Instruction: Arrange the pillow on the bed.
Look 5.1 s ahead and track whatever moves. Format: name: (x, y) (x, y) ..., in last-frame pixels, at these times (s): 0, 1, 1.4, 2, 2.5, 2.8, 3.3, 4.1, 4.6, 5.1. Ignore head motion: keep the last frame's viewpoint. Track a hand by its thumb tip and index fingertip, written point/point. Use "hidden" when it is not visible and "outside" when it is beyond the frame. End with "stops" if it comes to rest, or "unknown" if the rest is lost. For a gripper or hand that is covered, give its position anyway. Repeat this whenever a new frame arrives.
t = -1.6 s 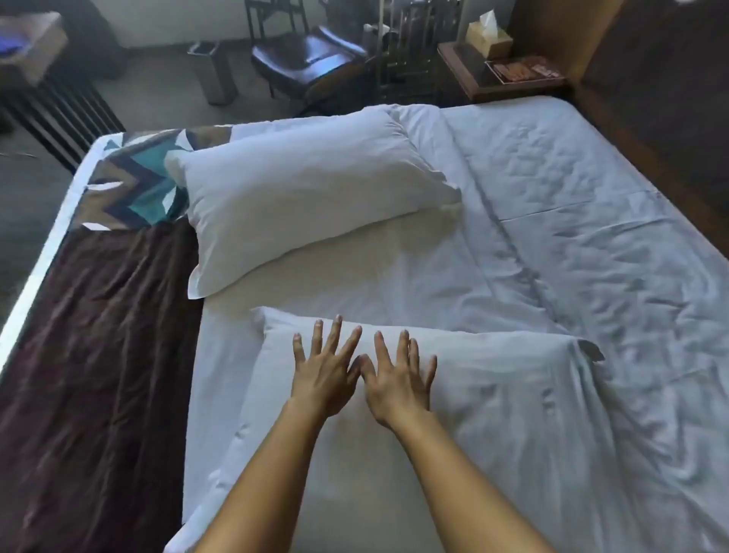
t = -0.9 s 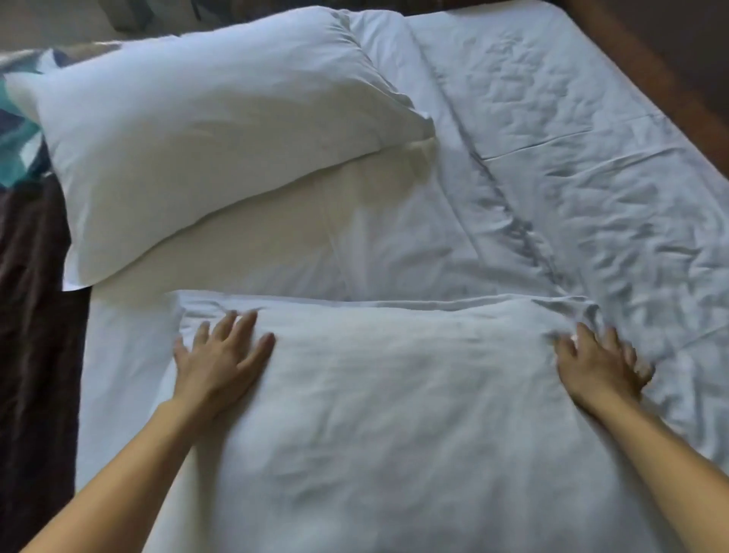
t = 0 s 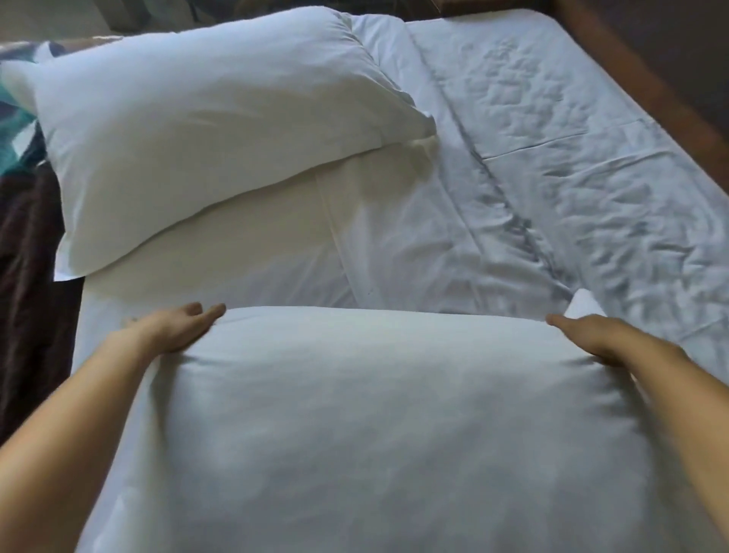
white pillow: (393, 456) (394, 515) (392, 541) outside (399, 466) (410, 452) (433, 521) outside outside outside
left hand: (220, 306)/(193, 319) outside/(200, 504) outside/(231, 538) (126, 509)/(120, 450) (244, 373)/(192, 341) (215, 348)/(174, 350) (146, 396)/(147, 427) outside outside (699, 540)/(606, 419)
right hand: (541, 315)/(572, 315) outside/(529, 513) outside/(404, 524) (584, 544)/(612, 453) (500, 366)/(532, 331) (547, 335)/(618, 341) (648, 338)/(641, 374) outside outside/(411, 417) (725, 473)/(667, 364)

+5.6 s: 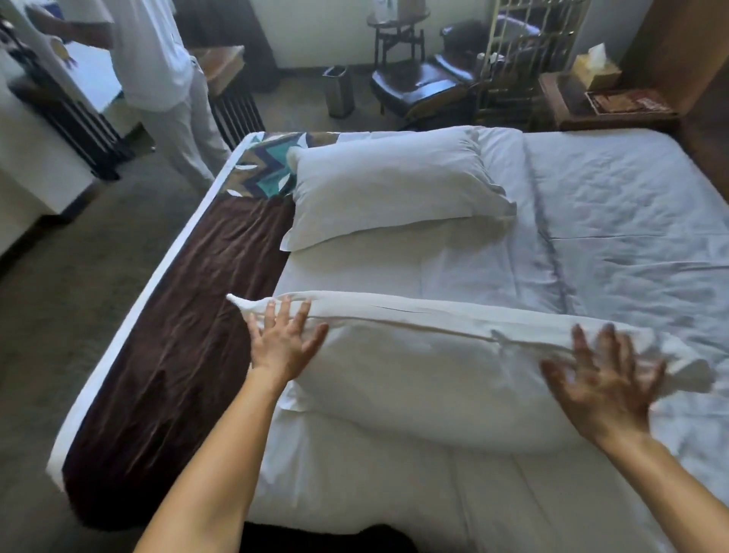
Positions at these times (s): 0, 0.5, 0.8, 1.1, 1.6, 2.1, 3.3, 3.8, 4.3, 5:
white pillow: (450, 371) (418, 361) (416, 361) (432, 357) (583, 376) outside outside outside outside outside
left hand: (324, 325)/(305, 301) (333, 326)/(328, 306) (329, 303)/(326, 288) (335, 275)/(335, 257) (470, 235)/(456, 236) (699, 213)/(662, 223) outside outside outside outside
right hand: (547, 363)/(571, 333) (559, 361)/(578, 343) (594, 370)/(591, 349) (637, 372)/(644, 366) outside outside outside outside outside outside

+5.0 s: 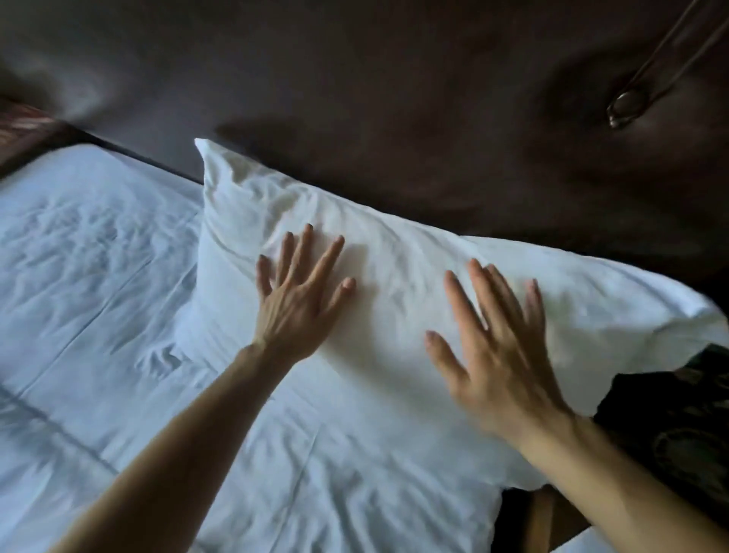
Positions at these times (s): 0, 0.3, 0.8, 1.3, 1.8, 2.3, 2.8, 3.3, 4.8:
white pillow: (404, 336) (409, 319) (407, 321) (408, 308) (404, 300) (419, 309) (382, 298) (410, 310) (402, 305)
left hand: (346, 280)/(334, 237) (279, 321)/(235, 326) (313, 171)/(280, 164) (343, 195)/(301, 179) (443, 364)/(475, 314) (328, 353)/(274, 344) (190, 308)/(196, 328) (176, 314)/(210, 306) unknown
right hand: (435, 331)/(458, 278) (374, 436)/(335, 381) (392, 271)/(402, 221) (445, 288)/(449, 235) (511, 395)/(485, 342) (403, 440)/(401, 382) (341, 420)/(324, 408) (388, 465)/(361, 446) unknown

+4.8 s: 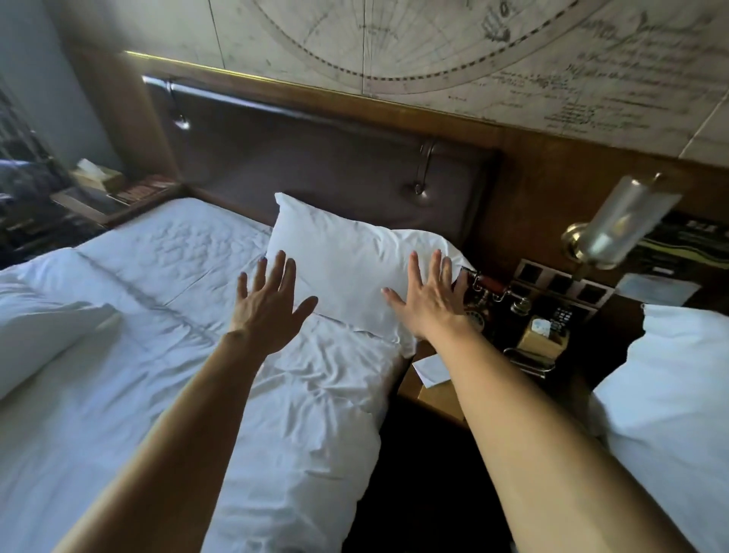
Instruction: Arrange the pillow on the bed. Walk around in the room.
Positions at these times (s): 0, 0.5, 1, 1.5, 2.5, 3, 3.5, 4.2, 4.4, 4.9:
left hand: (312, 296)/(286, 260) (342, 299)/(304, 270) (295, 442)/(238, 442) outside unknown
right hand: (386, 285)/(417, 249) (388, 281)/(399, 244) (319, 390)/(309, 343) outside unknown

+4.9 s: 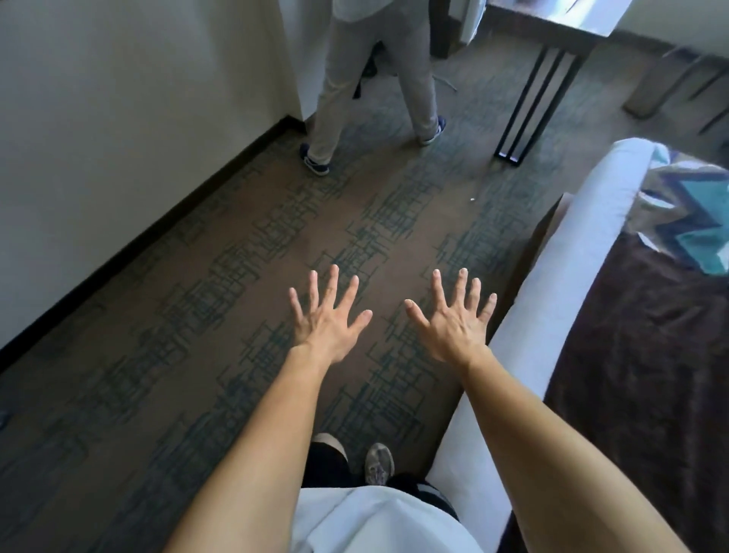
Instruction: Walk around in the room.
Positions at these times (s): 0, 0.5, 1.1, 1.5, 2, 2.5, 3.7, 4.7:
left hand: (369, 308)/(352, 274) (420, 197)/(414, 172) (474, 129)/(473, 112) (544, 101)/(539, 87) (577, 75)/(572, 65) (602, 31)/(600, 24) outside outside
right hand: (410, 300)/(440, 270) (462, 202)/(497, 192) (514, 138)/(550, 137) (579, 114)/(612, 116) (612, 88)/(642, 89) (633, 37)/(661, 44) outside outside

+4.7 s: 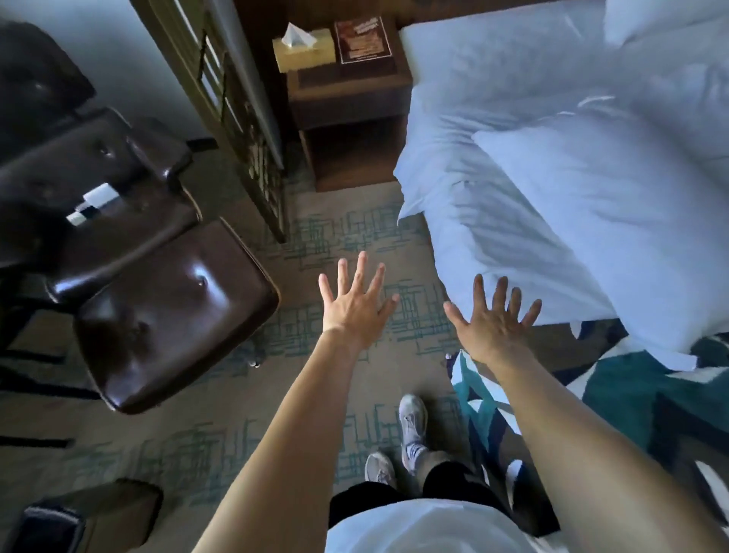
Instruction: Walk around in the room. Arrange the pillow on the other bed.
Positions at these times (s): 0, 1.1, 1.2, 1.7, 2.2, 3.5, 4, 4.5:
white pillow: (621, 217) (621, 217) (621, 217) (621, 217) (612, 225) (581, 251) (583, 245) (594, 228)
left hand: (394, 293)/(379, 262) (559, 134)/(562, 118) (570, 120)/(572, 114) (608, 127)/(611, 128) (636, 126)/(632, 122) unknown
right hand: (450, 301)/(480, 276) (590, 147)/(626, 151) (595, 141)/(630, 150) (624, 125)/(645, 139) (645, 135)/(659, 138) outside outside outside

